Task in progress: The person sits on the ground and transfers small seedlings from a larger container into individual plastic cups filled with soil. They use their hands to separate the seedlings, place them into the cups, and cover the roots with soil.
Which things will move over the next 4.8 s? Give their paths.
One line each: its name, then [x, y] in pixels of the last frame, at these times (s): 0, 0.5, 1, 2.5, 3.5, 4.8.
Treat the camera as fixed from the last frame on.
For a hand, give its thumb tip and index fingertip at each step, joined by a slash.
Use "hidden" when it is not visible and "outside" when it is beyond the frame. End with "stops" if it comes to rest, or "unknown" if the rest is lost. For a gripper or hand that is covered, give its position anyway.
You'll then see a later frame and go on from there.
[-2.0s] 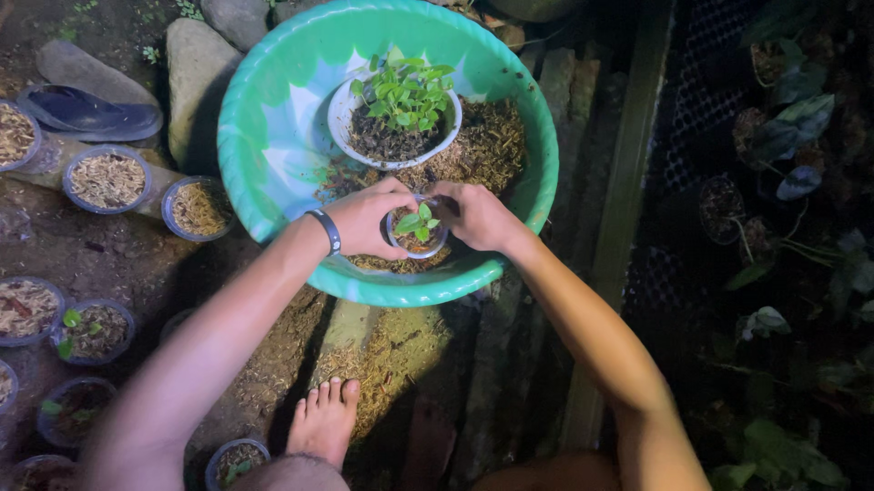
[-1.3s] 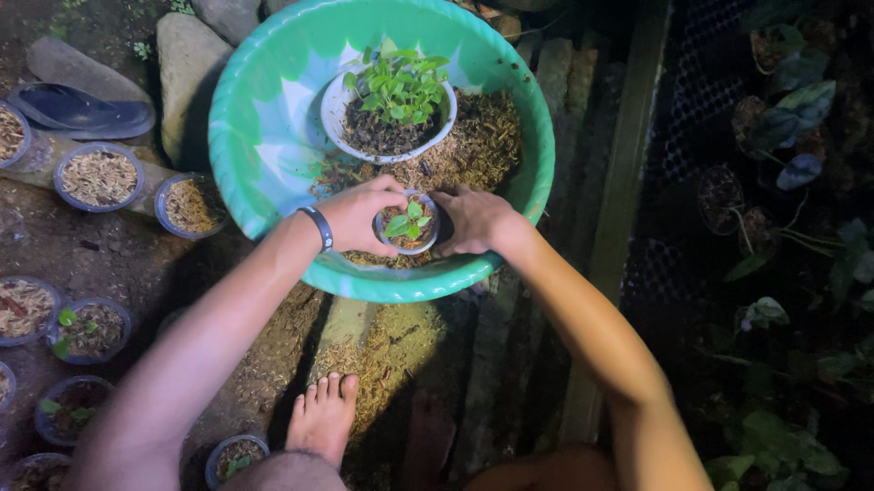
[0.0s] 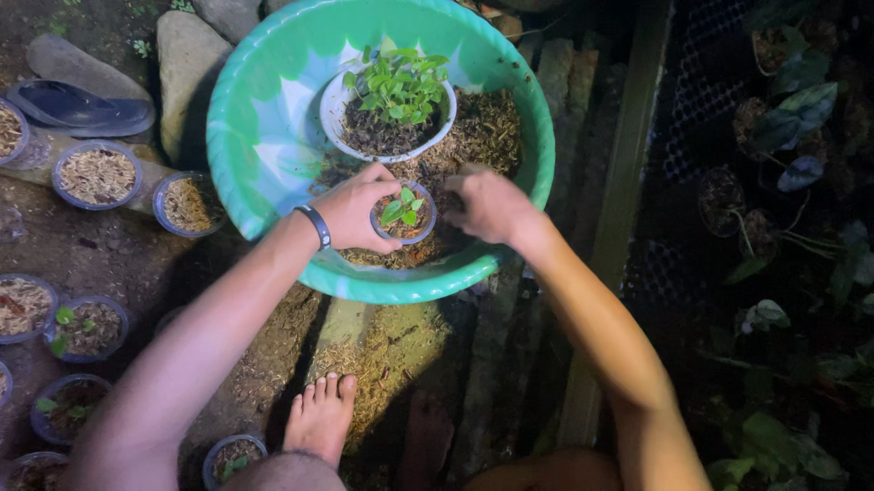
right hand: [448, 217]/[445, 184] [427, 237]/[424, 203] [445, 229]/[434, 199] [440, 239]/[435, 218] [450, 222]/[419, 210] [436, 209]/[420, 195]

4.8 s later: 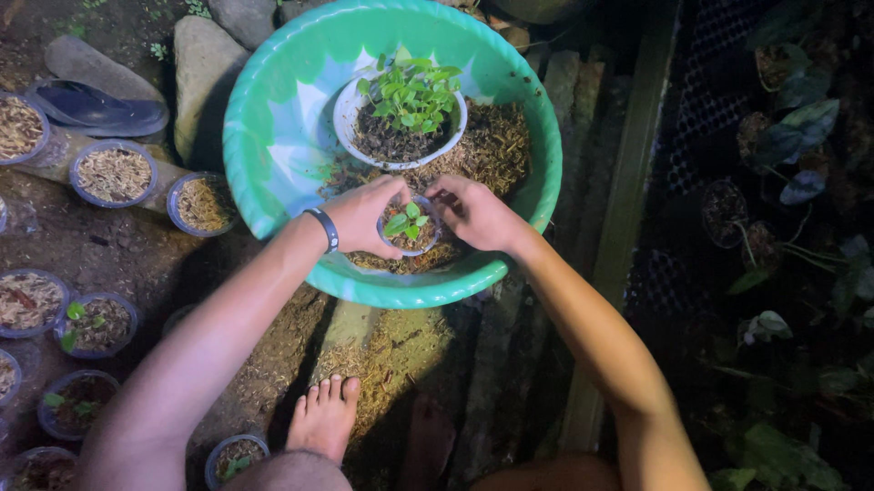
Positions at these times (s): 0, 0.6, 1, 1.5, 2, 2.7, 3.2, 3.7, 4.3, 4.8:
clear plastic cup with seedling: [410, 226] [423, 218] [419, 208] [419, 224] [417, 218] [417, 222] [416, 224] [420, 230] [443, 181] [437, 213]
left hand: [399, 258]/[406, 200] [392, 205]/[406, 177] [399, 183]/[416, 178] [413, 204]/[422, 195] [408, 195]/[416, 186] [411, 200]/[418, 192] [410, 208]/[418, 197] [418, 213]/[424, 199] [411, 176]/[416, 164] [420, 190]/[430, 185]
right hand: [442, 214]/[427, 200] [449, 216]/[447, 202] [450, 210]/[454, 201] [438, 198]/[439, 195] [452, 217]/[440, 206] [442, 209]/[434, 190] [437, 218]/[424, 209] [430, 208]/[428, 213] [468, 172]/[451, 156] [450, 188]/[432, 183]

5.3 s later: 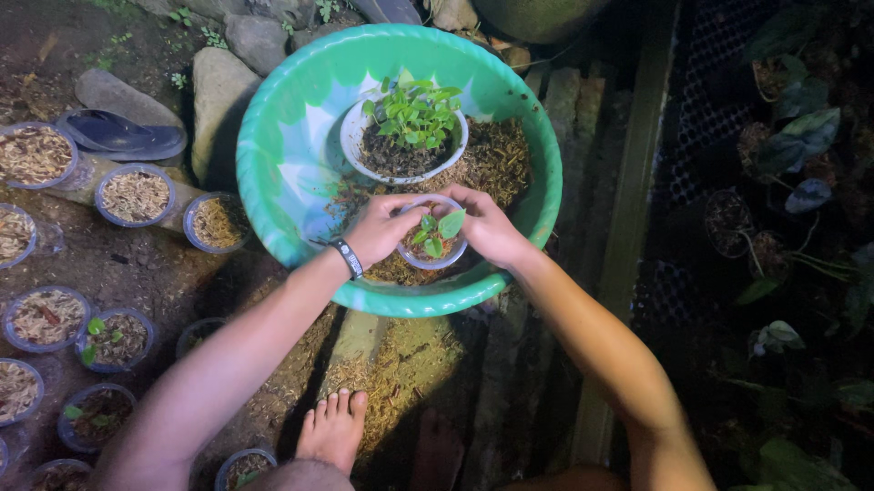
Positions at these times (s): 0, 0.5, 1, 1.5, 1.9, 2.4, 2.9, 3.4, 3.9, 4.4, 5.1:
clear plastic cup with seedling: [433, 232] [439, 231] [438, 223] [435, 246] [439, 237] [437, 223] [433, 241] [466, 207] [418, 202] [390, 192] [407, 209]
left hand: [424, 212]/[433, 200] [424, 209]/[436, 200] [424, 200]/[436, 191] [430, 223]/[437, 214] [428, 212]/[437, 199] [419, 201]/[428, 212] [427, 220]/[432, 213] [412, 216]/[410, 221] [438, 241]/[406, 162] [414, 229]/[377, 162] [416, 248]/[400, 174]
right hand: [440, 207]/[428, 208] [446, 206]/[434, 208] [456, 201]/[440, 187] [440, 219]/[435, 221] [444, 212]/[434, 212] [456, 203]/[438, 197] [438, 219]/[429, 220] [474, 192]/[448, 193] [468, 170]/[429, 176] [420, 249]/[446, 212] [470, 226]/[465, 212]

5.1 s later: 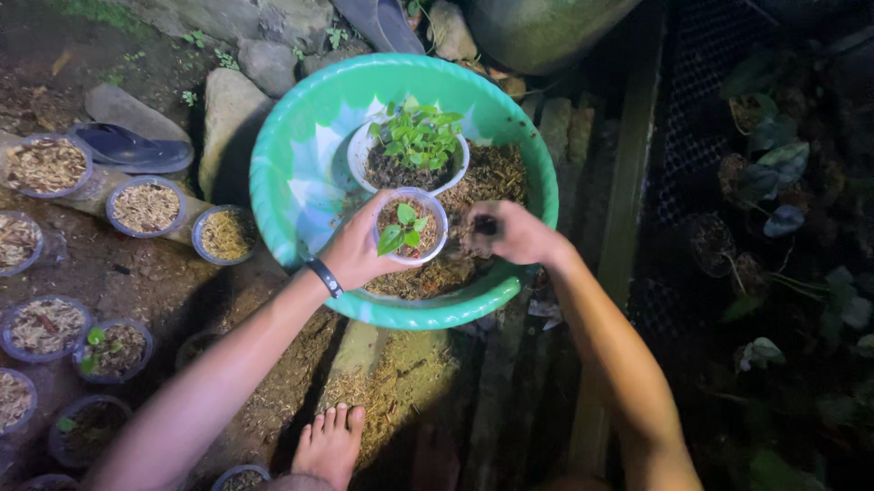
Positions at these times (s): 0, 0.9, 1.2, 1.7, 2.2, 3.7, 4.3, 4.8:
clear plastic cup with seedling: [408, 226] [424, 237] [422, 236] [426, 243] [432, 254] [410, 211] [436, 241] [435, 244]
left hand: [418, 264]/[402, 193] [430, 273]/[422, 203] [427, 271]/[416, 197] [430, 279]/[427, 207] [427, 291]/[429, 217] [439, 232]/[393, 181] [448, 272]/[429, 202] [446, 276]/[432, 204]
right hand: [468, 242]/[463, 228] [471, 230]/[463, 199] [470, 237]/[466, 209] [474, 234]/[444, 213] [482, 246]/[435, 220] [438, 255]/[444, 193] [488, 237]/[444, 193] [481, 242]/[441, 202]

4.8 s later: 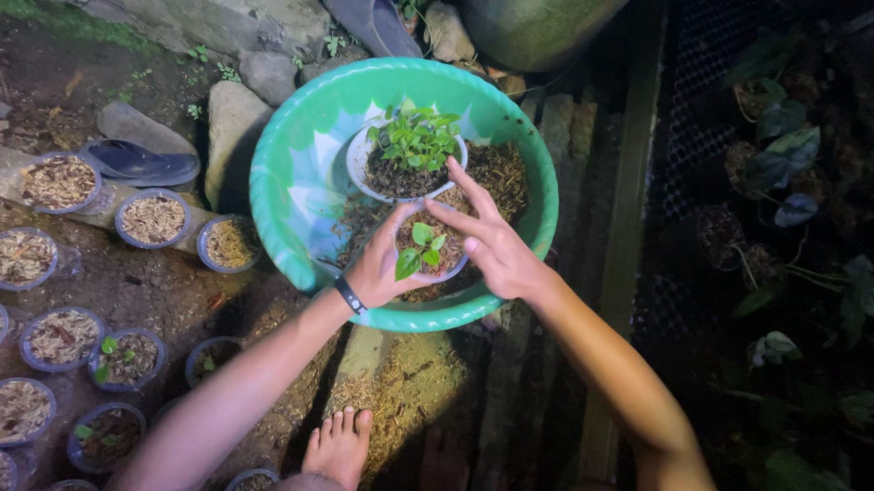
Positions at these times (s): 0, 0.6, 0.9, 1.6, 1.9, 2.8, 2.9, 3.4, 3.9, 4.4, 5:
clear plastic cup with seedling: [429, 243] [435, 235] [442, 233] [423, 238] [431, 246] [427, 217] [426, 220] [432, 243] [431, 246] [442, 233] [435, 247]
left hand: [441, 275]/[424, 203] [437, 276]/[417, 193] [430, 276]/[427, 201] [441, 272]/[419, 202] [439, 286]/[433, 212] [399, 217]/[400, 179] [390, 210]/[403, 180] [419, 222]/[430, 210] [422, 226]/[432, 214] [412, 220]/[418, 197] [420, 226]/[432, 217]
right hand: [470, 241]/[431, 201] [490, 216]/[453, 184] [474, 210]/[456, 187] [469, 228]/[435, 195] [486, 228]/[431, 205] [465, 210]/[440, 190] [459, 213]/[436, 191] [447, 217]/[440, 221] [442, 226]/[433, 229] [456, 213]/[432, 216] [452, 216]/[434, 223]

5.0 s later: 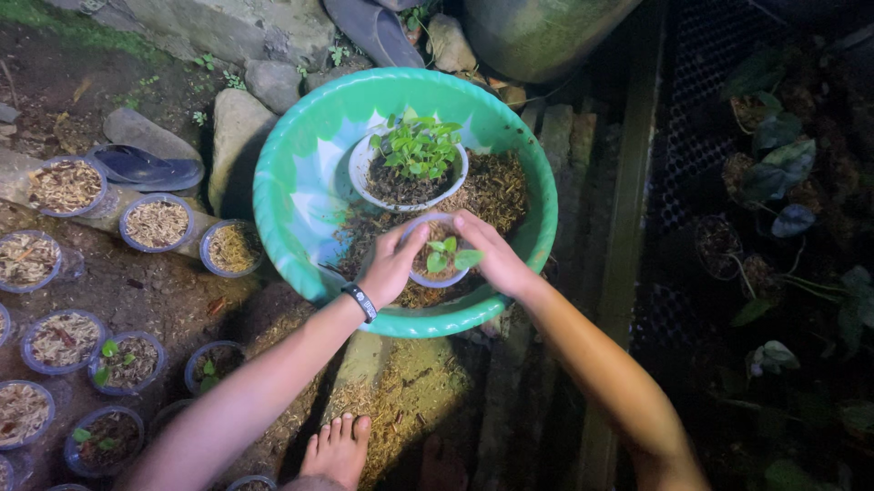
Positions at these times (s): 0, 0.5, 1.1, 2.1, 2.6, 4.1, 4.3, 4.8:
clear plastic cup with seedling: [437, 251] [439, 269] [441, 241] [448, 235] [439, 216] [442, 261] [442, 261] [437, 246]
left hand: [423, 230]/[434, 221] [436, 247]/[444, 234] [421, 224]/[427, 216] [418, 224]/[425, 212] [407, 217]/[413, 204] [424, 233]/[438, 224] [424, 236]/[436, 227] [414, 224]/[430, 215]
right hand: [454, 220]/[436, 227] [442, 245]/[435, 248] [460, 219]/[441, 215] [463, 213]/[434, 218] [462, 215]/[443, 205] [442, 235]/[425, 230] [440, 236]/[423, 230] [449, 222]/[429, 218]

